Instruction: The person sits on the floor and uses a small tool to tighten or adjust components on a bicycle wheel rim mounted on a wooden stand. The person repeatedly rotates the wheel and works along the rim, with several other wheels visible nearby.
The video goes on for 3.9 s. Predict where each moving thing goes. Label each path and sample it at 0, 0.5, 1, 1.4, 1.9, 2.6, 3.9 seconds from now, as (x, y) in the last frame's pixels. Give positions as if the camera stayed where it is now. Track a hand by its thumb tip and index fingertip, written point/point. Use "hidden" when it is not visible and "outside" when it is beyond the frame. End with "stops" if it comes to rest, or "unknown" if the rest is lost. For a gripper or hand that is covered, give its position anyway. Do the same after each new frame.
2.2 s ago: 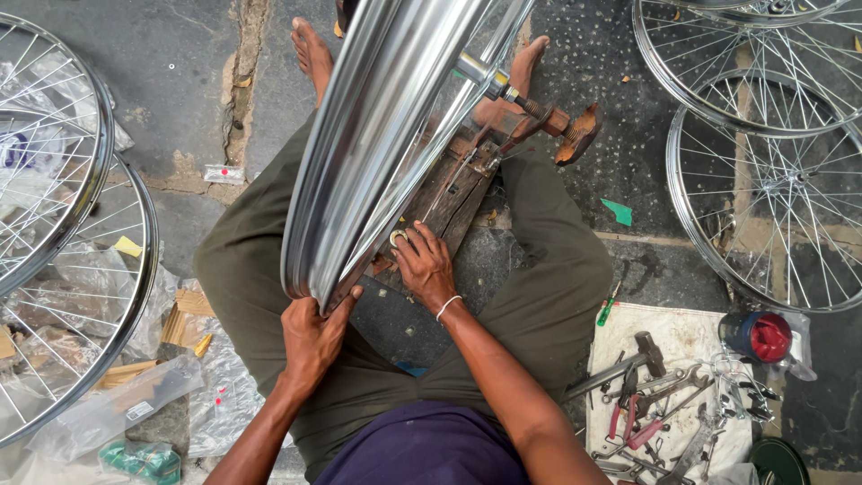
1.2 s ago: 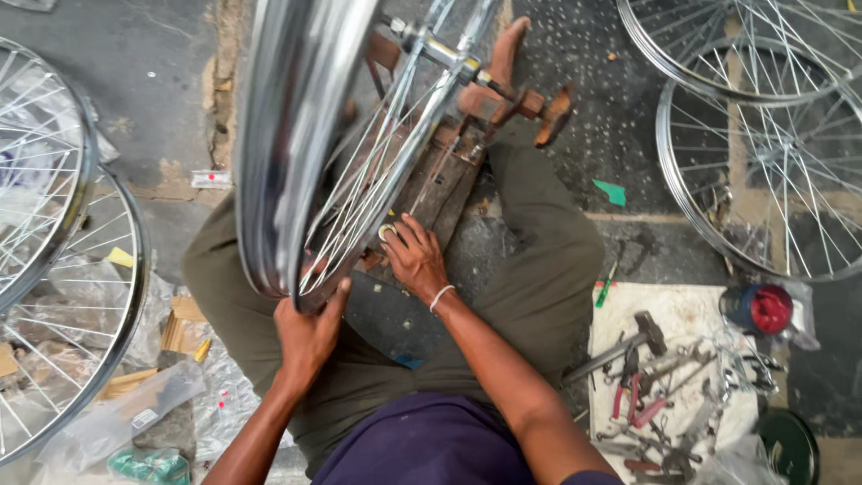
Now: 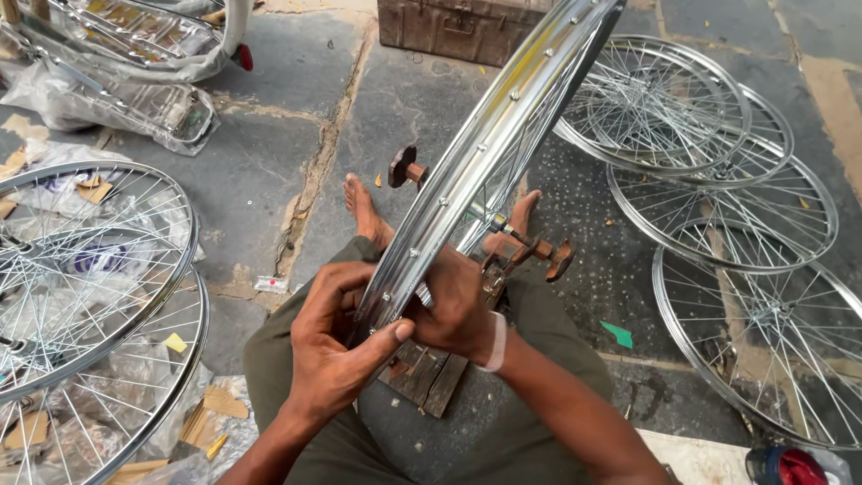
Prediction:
chrome spoked bicycle wheel: (485, 175) (485, 175) (491, 184) (472, 204) (432, 216) (419, 239) (478, 175)
small round metal spoke key: (423, 292) hidden hidden hidden (451, 323) (417, 337) hidden
left hand: (405, 325)/(380, 273) (382, 294)/(387, 284) (393, 290)/(393, 270) (395, 254)/(384, 236) (327, 318)/(337, 318) (369, 383)/(358, 369) (394, 337)/(371, 276)
right hand: (388, 294)/(398, 262) (420, 297)/(407, 270) (396, 300)/(409, 277) (401, 267)/(404, 232) (444, 332)/(453, 320) (414, 351)/(416, 338) (408, 304)/(401, 261)

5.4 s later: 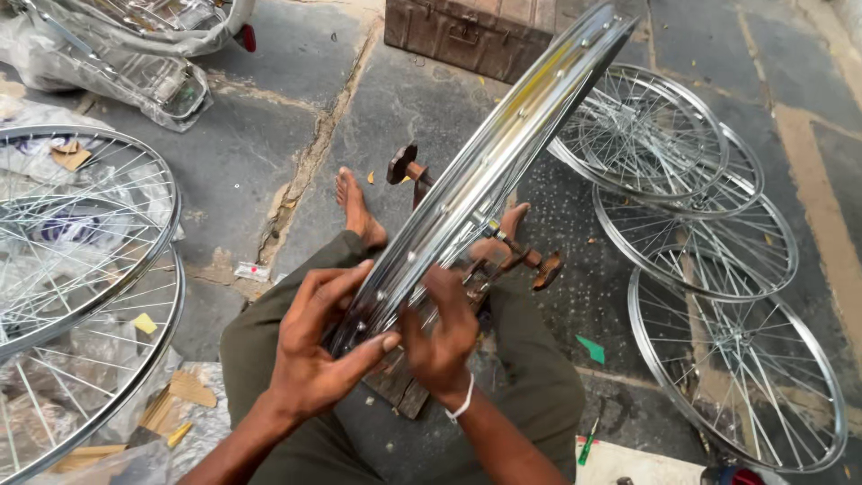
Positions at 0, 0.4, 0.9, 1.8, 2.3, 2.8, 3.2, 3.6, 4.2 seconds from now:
chrome spoked bicycle wheel: (478, 189) (484, 190) (492, 194) (475, 208) (487, 235) (485, 238) (476, 232) (472, 242) (442, 230)
small round metal spoke key: hidden hidden hidden (454, 359) (423, 389) (383, 379) (366, 383) stops
left hand: (395, 341)/(368, 257) (406, 326)/(387, 275) (413, 322)/(395, 255) (364, 308)/(366, 302) (371, 315)/(370, 314) (379, 315)/(372, 311) (377, 313)/(372, 309) stops
right hand: (409, 302)/(420, 275) (410, 299)/(398, 261) (398, 298)/(421, 264) (455, 369)/(456, 370) (419, 398)/(421, 396) (375, 385)/(384, 384) (349, 372)/(368, 379) (364, 376)/(369, 372) (348, 375)/(368, 385)

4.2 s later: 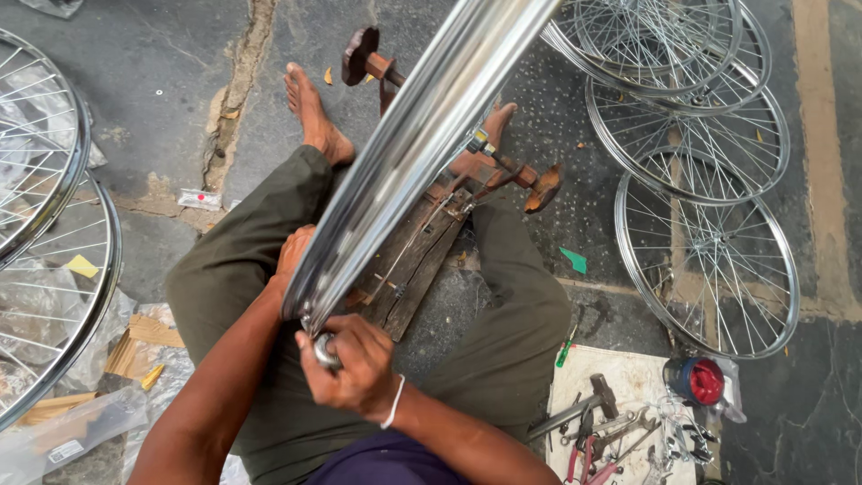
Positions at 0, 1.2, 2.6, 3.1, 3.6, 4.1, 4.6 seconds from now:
chrome spoked bicycle wheel: (411, 148) (403, 157) (475, 127) (477, 151) (469, 150) (439, 144) (462, 149)
small round metal spoke key: (326, 350) (352, 322) hidden hidden hidden (444, 307) (402, 343)
left hand: (333, 246)/(331, 241) (325, 246)/(326, 240) (339, 252)/(352, 251) (343, 234)/(353, 250) (392, 236)/(376, 197) (307, 253)/(305, 244) (334, 249)/(334, 243)
right hand: (306, 337)/(330, 348) (340, 333)/(354, 323) (359, 274)/(371, 253) (398, 279)/(398, 246) (386, 246)/(411, 209) (433, 311)/(434, 309) (401, 351)/(401, 343)

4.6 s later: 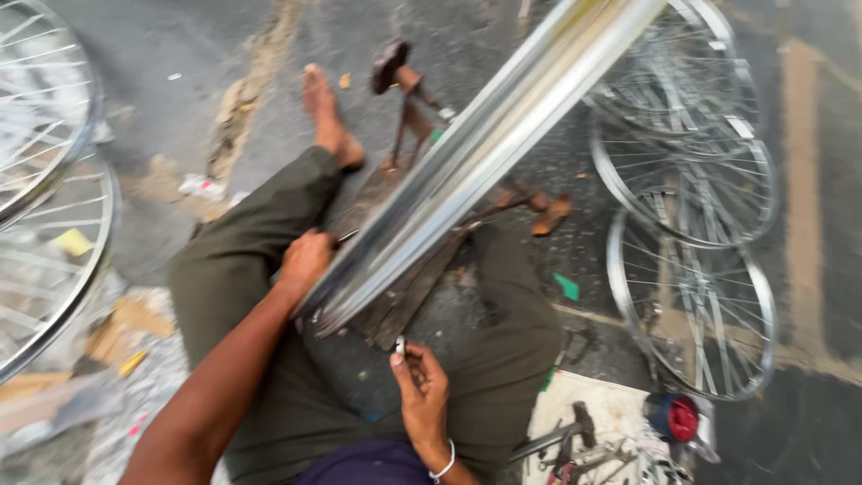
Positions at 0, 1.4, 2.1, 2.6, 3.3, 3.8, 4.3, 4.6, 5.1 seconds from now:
chrome spoked bicycle wheel: (471, 162) (446, 167) (402, 168) (408, 171) (399, 167) (479, 151) stops
small round metal spoke key: (400, 346) (382, 287) (383, 284) (383, 283) (389, 283) (428, 313) stops
rusty orange clamp screw knob: (552, 214) (552, 214) (552, 214) (552, 214) (552, 214) (537, 239) (572, 230) (541, 235) (538, 232)
dark round clamp screw knob: (391, 66) (391, 66) (391, 66) (391, 66) (391, 66) (391, 66) (389, 99) hidden hidden
left hand: (337, 248)/(337, 242) (337, 253)/(335, 247) (292, 332)/(286, 320) (340, 330)/(326, 333) (336, 329)/(319, 313) (349, 97)/(347, 78) (404, 88)/(391, 91) (410, 97)/(403, 107) (420, 93)/(412, 104)
right hand: (396, 354)/(398, 346) (373, 280)/(382, 281) (370, 279)/(380, 291) (373, 277)/(380, 289) (383, 280)/(389, 289) (549, 234)/(532, 236) (559, 219)/(560, 216) (548, 207)/(535, 215) (546, 210)/(533, 208)

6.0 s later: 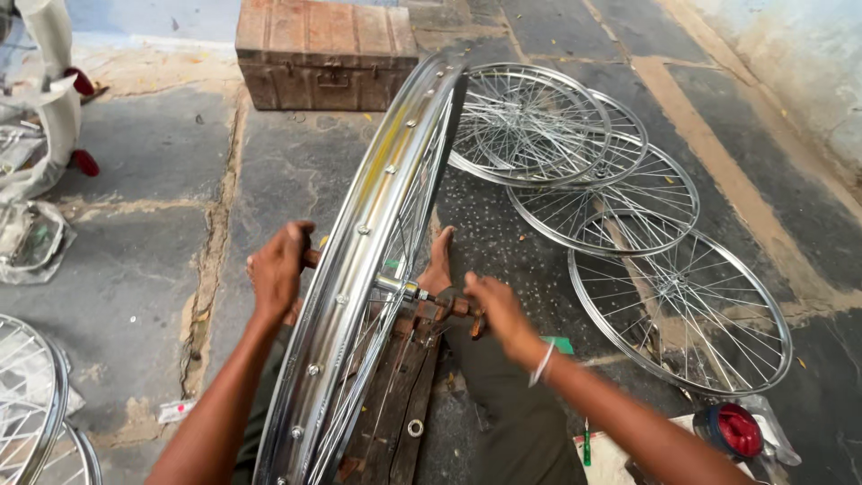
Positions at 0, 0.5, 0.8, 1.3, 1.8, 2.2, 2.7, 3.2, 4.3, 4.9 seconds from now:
chrome spoked bicycle wheel: (366, 276) (366, 276) (366, 276) (366, 276) (366, 276) (366, 276) (347, 289) (348, 317) (334, 328) (327, 331)
rusty orange clamp screw knob: (478, 315) (473, 310) (481, 306) (485, 308) (471, 296) (468, 303) (465, 314) stops
dark round clamp screw knob: (291, 256) (291, 254) (288, 267) (298, 261) (260, 263) (288, 253) (281, 247) (290, 246) (266, 256) (227, 347)
left hand: (299, 222)/(311, 226) (292, 222)/(307, 241) (316, 221)/(303, 235) (327, 230)/(319, 241) (268, 226)/(291, 254) (278, 226)/(290, 260) (272, 219)/(281, 255) (264, 225)/(288, 259) (230, 247)/(268, 280) (323, 470)/(292, 361)
right hand: (471, 278)/(467, 290) (469, 292)/(470, 290) (477, 288)/(477, 277) (481, 294)/(478, 288) (439, 327)/(472, 282) (456, 206)/(467, 168) (394, 61)/(392, 81) (366, 140)/(356, 143) (334, 192)/(324, 184) (305, 176)/(299, 153)

